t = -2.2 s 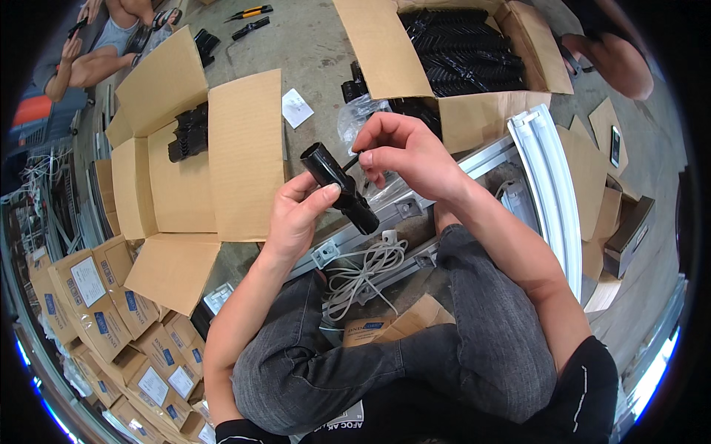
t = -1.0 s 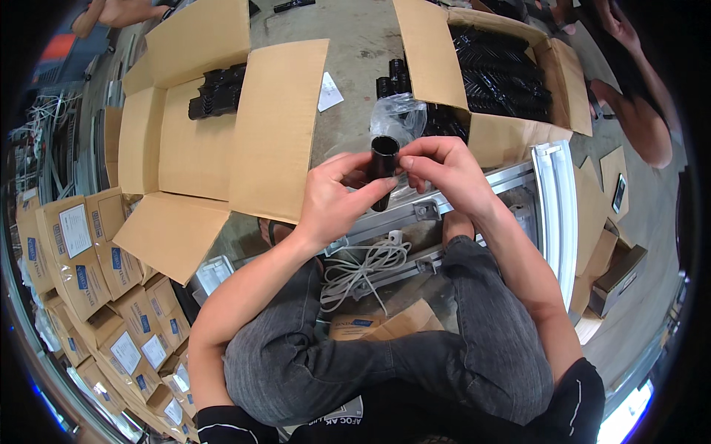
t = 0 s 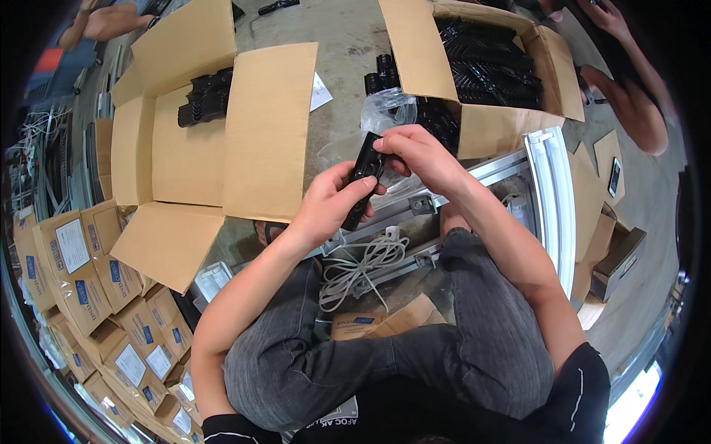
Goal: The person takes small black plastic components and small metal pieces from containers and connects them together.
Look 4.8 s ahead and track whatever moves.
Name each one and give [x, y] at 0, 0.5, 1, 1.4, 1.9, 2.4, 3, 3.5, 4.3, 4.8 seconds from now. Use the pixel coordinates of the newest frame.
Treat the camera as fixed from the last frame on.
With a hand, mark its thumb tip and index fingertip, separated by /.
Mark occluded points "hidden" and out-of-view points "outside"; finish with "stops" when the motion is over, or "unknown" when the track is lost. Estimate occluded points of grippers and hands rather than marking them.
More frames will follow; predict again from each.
black tubular pipe joint: [363, 180] [309, 158] [301, 160] [300, 169] [327, 150] [347, 141] [340, 145] stops
left hand: [372, 181]/[376, 171] [304, 161]/[331, 140] [302, 158]/[313, 143] [311, 172]/[307, 159] [343, 167]/[330, 145] [353, 161]/[339, 134] [348, 164]/[333, 137] stops
right hand: [377, 143]/[380, 161] [355, 152]/[357, 151] [356, 178]/[357, 178] [370, 174]/[369, 170] [357, 161]/[364, 151] [367, 154]/[377, 145] [364, 156]/[369, 144] stops

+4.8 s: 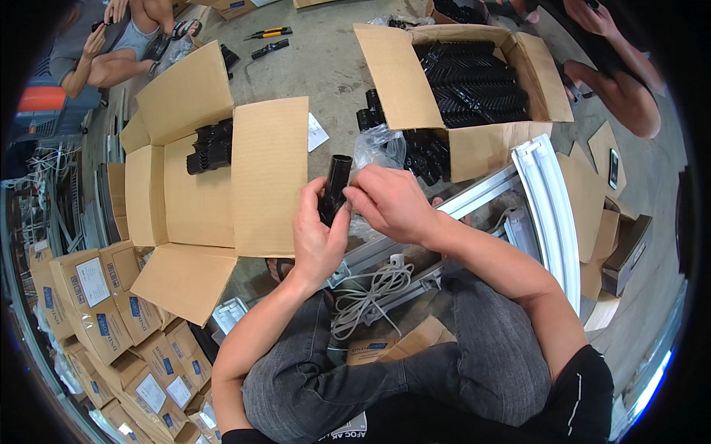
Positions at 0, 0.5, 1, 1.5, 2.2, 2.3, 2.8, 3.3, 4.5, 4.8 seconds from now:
black tubular pipe joint: [334, 189] [334, 188] [332, 188] [333, 189] [340, 199] [344, 216] [418, 172] [419, 159] hidden hidden
left hand: [346, 204]/[328, 184] [345, 205]/[328, 184] [345, 205]/[329, 185] [345, 205]/[329, 183] [347, 215]/[343, 199] [354, 225]/[352, 212] [332, 199]/[340, 195] unknown
right hand: [351, 199]/[358, 187] [348, 197]/[359, 190] [348, 199]/[357, 189] [352, 202]/[357, 188] [359, 201]/[345, 177] [364, 213]/[346, 195] [433, 192]/[441, 195] [414, 166]/[428, 159] [408, 165]/[418, 168] [407, 169]/[416, 171]

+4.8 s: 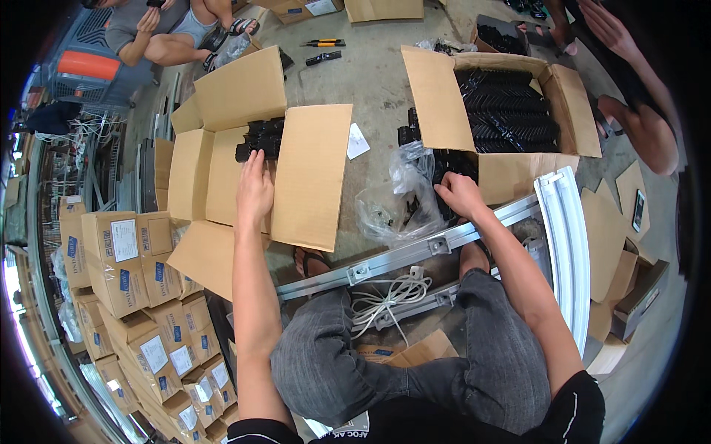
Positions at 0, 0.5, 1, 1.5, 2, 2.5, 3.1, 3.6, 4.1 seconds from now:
black tubular pipe joint: [258, 152] [257, 156] [257, 174] [261, 191] [261, 202] [257, 196] [303, 163] [396, 201] [395, 203]
left hand: [262, 173]/[259, 152] [266, 170]/[260, 151] [261, 173]/[258, 172] [269, 196]/[249, 196] [270, 213]/[257, 205] [263, 204]/[255, 202] [294, 176]/[307, 162] [389, 205]/[400, 202] [393, 213]/[385, 198]
right hand: [437, 187]/[447, 190] [439, 187]/[447, 190] [438, 184]/[446, 187] [403, 204]/[405, 201] [415, 210]/[413, 205] [414, 206]/[417, 204] [422, 170]/[420, 183] [405, 177]/[396, 186] [409, 174]/[409, 194]

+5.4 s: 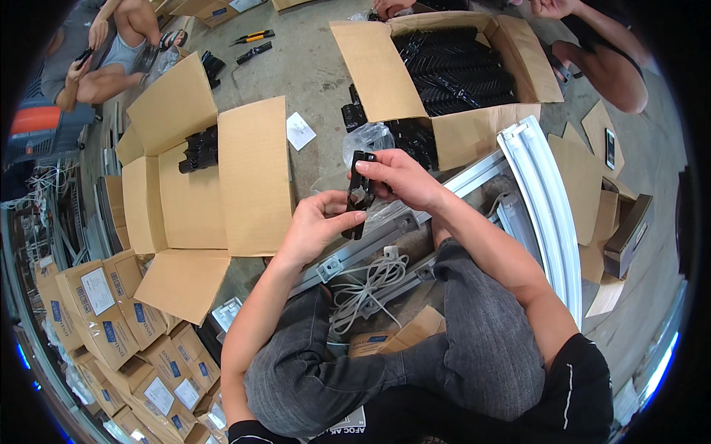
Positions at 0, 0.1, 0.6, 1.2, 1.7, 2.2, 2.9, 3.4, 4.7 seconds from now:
black tubular pipe joint: [359, 194] [360, 195] [362, 193] [362, 191] [347, 179] [333, 174] [326, 174] [328, 183] [362, 180]
small black bolt: hidden hidden hidden hidden [372, 197] [374, 192] [353, 185] [353, 193] hidden
left hand: [362, 217]/[359, 202] [362, 217]/[358, 201] [366, 221]/[362, 207] [368, 223]/[366, 214] [359, 208]/[361, 196] [349, 201]/[352, 187] [346, 204]/[346, 181] [351, 213]/[345, 183] [362, 210]/[351, 196]
right hand: [359, 164]/[364, 181] [359, 163]/[365, 180] [363, 160]/[356, 176] [357, 159]/[357, 174] [371, 167]/[364, 162] [368, 160]/[366, 168] [365, 185]/[357, 180] [358, 198]/[360, 190] [356, 183]/[354, 186]

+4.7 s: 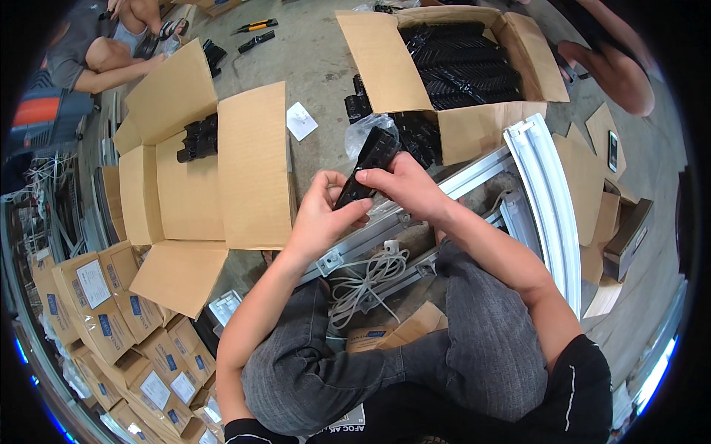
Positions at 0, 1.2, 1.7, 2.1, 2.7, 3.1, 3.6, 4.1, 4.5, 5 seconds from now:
black tubular pipe joint: [366, 172] [324, 165] [320, 161] [317, 158] [321, 152] [319, 154] [317, 154] [320, 154] stops
left hand: [364, 203]/[354, 189] [319, 202]/[322, 190] [322, 200]/[322, 184] [325, 192]/[317, 177] [329, 187]/[312, 169] stops
right hand: [360, 175]/[357, 179] [339, 197]/[336, 196] [345, 190]/[342, 188] [347, 181]/[346, 175] [335, 184]/[340, 173] [335, 185]/[341, 173] [330, 184]/[335, 174] [334, 186]/[343, 171] [332, 186]/[341, 171] [334, 177]/[342, 178]

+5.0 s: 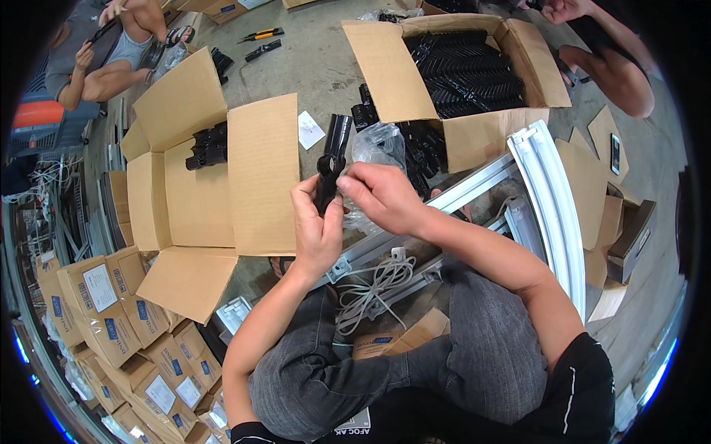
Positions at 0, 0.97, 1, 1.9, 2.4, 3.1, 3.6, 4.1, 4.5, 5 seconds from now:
black tubular pipe joint: [332, 164] [365, 184] [365, 185] [360, 206] [361, 210] [351, 203] [350, 203] [347, 203] [349, 201] [355, 200]
small black bolt: hidden hidden hidden hidden hidden [382, 198] [366, 177] [366, 175] [356, 180] [364, 189]
left hand: [338, 197]/[321, 180] [345, 219]/[367, 205] [349, 219]/[369, 205] [354, 207]/[357, 193] [362, 211]/[363, 196] [346, 197]/[356, 190] [342, 196]/[352, 189] [340, 198]/[349, 185] [341, 197]/[349, 184] [355, 202]/[353, 185]
right hand: [344, 186]/[351, 186] [377, 156]/[359, 153] [374, 158]/[358, 155] [344, 191]/[363, 179] [342, 193]/[368, 183] [383, 170]/[377, 159] [378, 173]/[372, 165] [366, 168]/[365, 161] [364, 181]/[366, 176] [366, 192]/[366, 186]

